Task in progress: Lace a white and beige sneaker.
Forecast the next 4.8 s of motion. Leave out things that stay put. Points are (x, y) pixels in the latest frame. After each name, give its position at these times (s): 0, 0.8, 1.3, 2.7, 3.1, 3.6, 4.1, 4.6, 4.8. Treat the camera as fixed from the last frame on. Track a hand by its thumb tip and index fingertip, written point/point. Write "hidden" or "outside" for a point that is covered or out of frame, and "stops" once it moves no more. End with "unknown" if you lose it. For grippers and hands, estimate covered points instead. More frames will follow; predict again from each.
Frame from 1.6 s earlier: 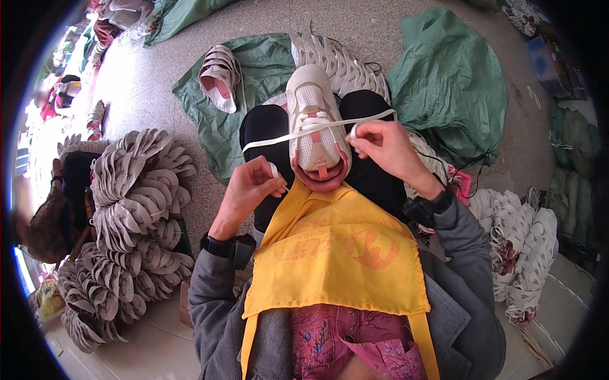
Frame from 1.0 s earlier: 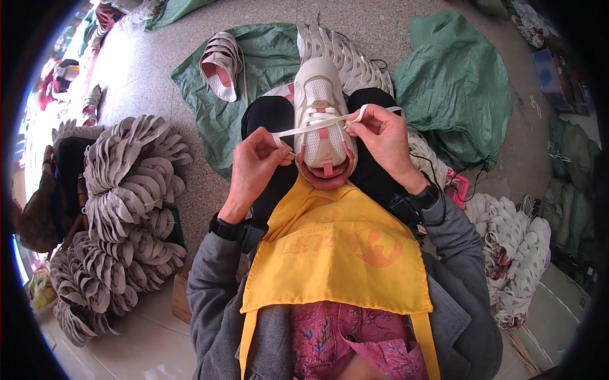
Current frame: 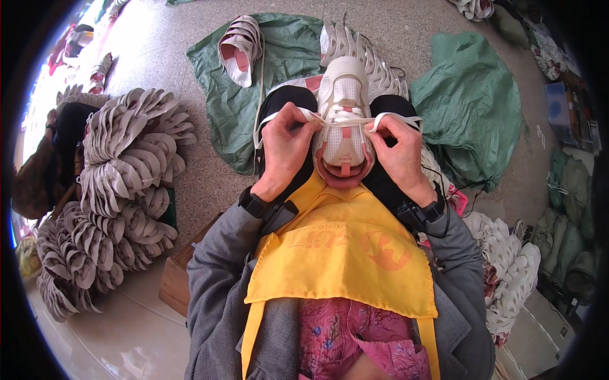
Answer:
white flat shoelace: (344, 122) (345, 121) (346, 120) (343, 114) (344, 117) (335, 112) (352, 118) (339, 115) (348, 123)
left hand: (314, 119)/(307, 123) (319, 122)/(309, 122) (323, 134)/(308, 128) (319, 135)/(320, 123) (323, 130)/(321, 123) (322, 126)/(320, 121) (334, 134)/(334, 122) (356, 141)/(354, 137) (336, 132)/(332, 131)
right hand: (371, 130)/(375, 127) (370, 128)/(376, 127) (374, 137)/(385, 130) (371, 133)/(370, 125) (348, 157)/(349, 150) (331, 125)/(332, 119) (376, 118)/(383, 124) (364, 109)/(367, 115) (369, 114)/(368, 125)

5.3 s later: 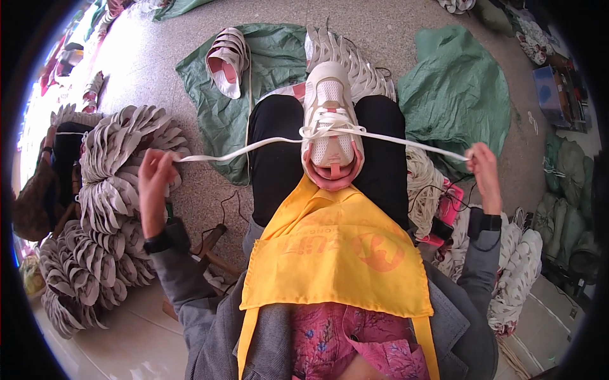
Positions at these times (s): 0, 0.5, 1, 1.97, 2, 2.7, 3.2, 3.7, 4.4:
left hand: (169, 153)/(168, 155) (307, 139)/(306, 128) (300, 122)/(298, 118) (316, 140)/(305, 133) (316, 140)/(305, 134) (290, 140)/(277, 135) (300, 141)/(288, 140) (314, 133)/(304, 131) (314, 143)/(306, 138)
right hand: (472, 142)/(469, 147) (373, 143)/(373, 136) (368, 141)/(371, 139) (377, 131)/(380, 124) (371, 129)/(373, 122) (356, 134)/(352, 119) (358, 142)/(365, 144) (369, 150)/(375, 154) (356, 147)/(366, 143)

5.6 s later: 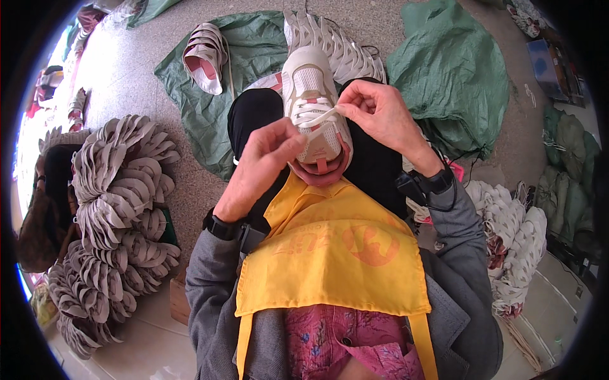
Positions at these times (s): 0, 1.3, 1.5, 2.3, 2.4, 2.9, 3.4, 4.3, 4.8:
white flat shoelace: (316, 120) (300, 114) (315, 131) (334, 123) (331, 123) (322, 114) (320, 113) (315, 108) (315, 109)
left hand: (305, 139)/(299, 150) (288, 143)/(282, 151) (280, 138)/(274, 149) (308, 138)/(303, 145) (312, 141)/(307, 148) (313, 140)/(310, 143) (306, 125)/(299, 118) (301, 118)/(294, 118) (302, 119)/(295, 119)
right hand: (339, 107)/(344, 105) (300, 128)/(301, 130) (351, 116)/(367, 124) (387, 106)/(394, 106) (357, 123)/(355, 113) (328, 144)/(328, 139) (332, 128)/(337, 124) (327, 130)/(330, 131) (326, 131)/(330, 131)

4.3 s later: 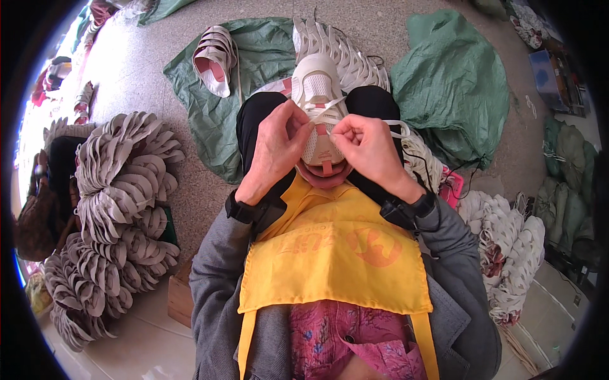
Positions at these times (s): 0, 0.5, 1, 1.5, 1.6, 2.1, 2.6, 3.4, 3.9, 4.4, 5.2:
white flat shoelace: (323, 113) (323, 114) (321, 115) (321, 115) (321, 114) (307, 129) (290, 136) (324, 124) (328, 123) (320, 120) (313, 121)
left hand: (309, 123)/(302, 122) (309, 124)/(303, 123) (308, 133)/(305, 129) (309, 134)/(307, 129) (309, 134)/(307, 128) (231, 142)/(228, 142) (154, 195)/(152, 198) (311, 134)/(309, 118) (290, 114)/(283, 120) (217, 104)/(210, 118) (308, 149)/(309, 145)
right hand: (333, 135)/(336, 136) (332, 136)/(335, 136) (328, 126)/(327, 129) (327, 127)/(327, 130) (327, 125)/(327, 126) (353, 115)/(354, 115) (334, 113)/(329, 106) (347, 115)/(350, 118) (398, 120)/(392, 117) (405, 126)/(397, 123) (324, 147)/(327, 144)

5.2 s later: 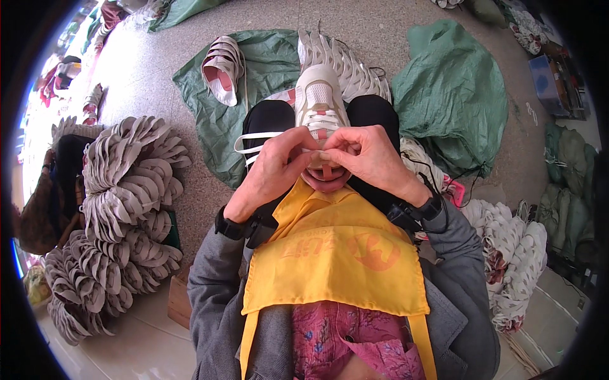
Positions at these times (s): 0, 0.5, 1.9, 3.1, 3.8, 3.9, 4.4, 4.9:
white flat shoelace: (316, 127) (317, 125) (303, 122) (321, 128) (334, 129) (332, 130) (325, 134) (324, 134)
left hand: (311, 154)/(312, 150) (308, 144)/(302, 143) (317, 134)/(316, 127) (275, 127)/(271, 124) (294, 131)/(293, 125) (293, 138)/(292, 132) (285, 144)/(280, 145) (232, 148)/(228, 147)
right hand: (327, 152)/(329, 150) (336, 142)/(336, 135) (333, 141)/(332, 133) (374, 108)/(372, 115) (498, 117)/(495, 115) (507, 124)/(504, 119) (356, 136)/(352, 125) (433, 135)/(432, 128)

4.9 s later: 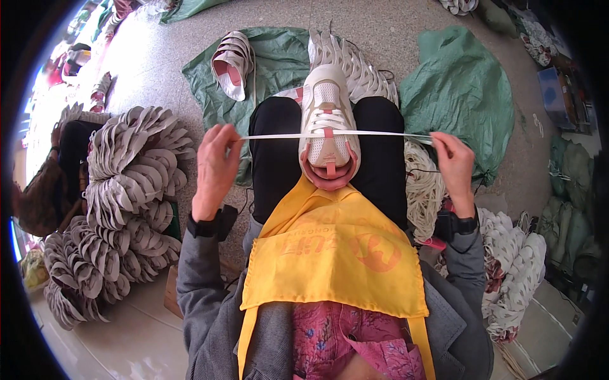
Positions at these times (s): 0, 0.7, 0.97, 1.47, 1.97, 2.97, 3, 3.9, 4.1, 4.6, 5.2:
left hand: (238, 142)/(234, 141) (172, 155)/(167, 156) (160, 155)/(155, 159) (152, 157)/(149, 158) (161, 151)/(159, 148) (287, 144)/(281, 143) (287, 141)/(281, 140) (293, 138)/(287, 140) (294, 138)/(287, 139) (297, 134)/(292, 135) (299, 139)/(294, 137)
right hand: (437, 140)/(437, 133) (463, 142)/(462, 137) (471, 142)/(470, 136) (482, 143)/(480, 138) (459, 146)/(459, 150) (360, 121)/(359, 117) (360, 121)/(359, 117) (358, 136)/(359, 130) stops

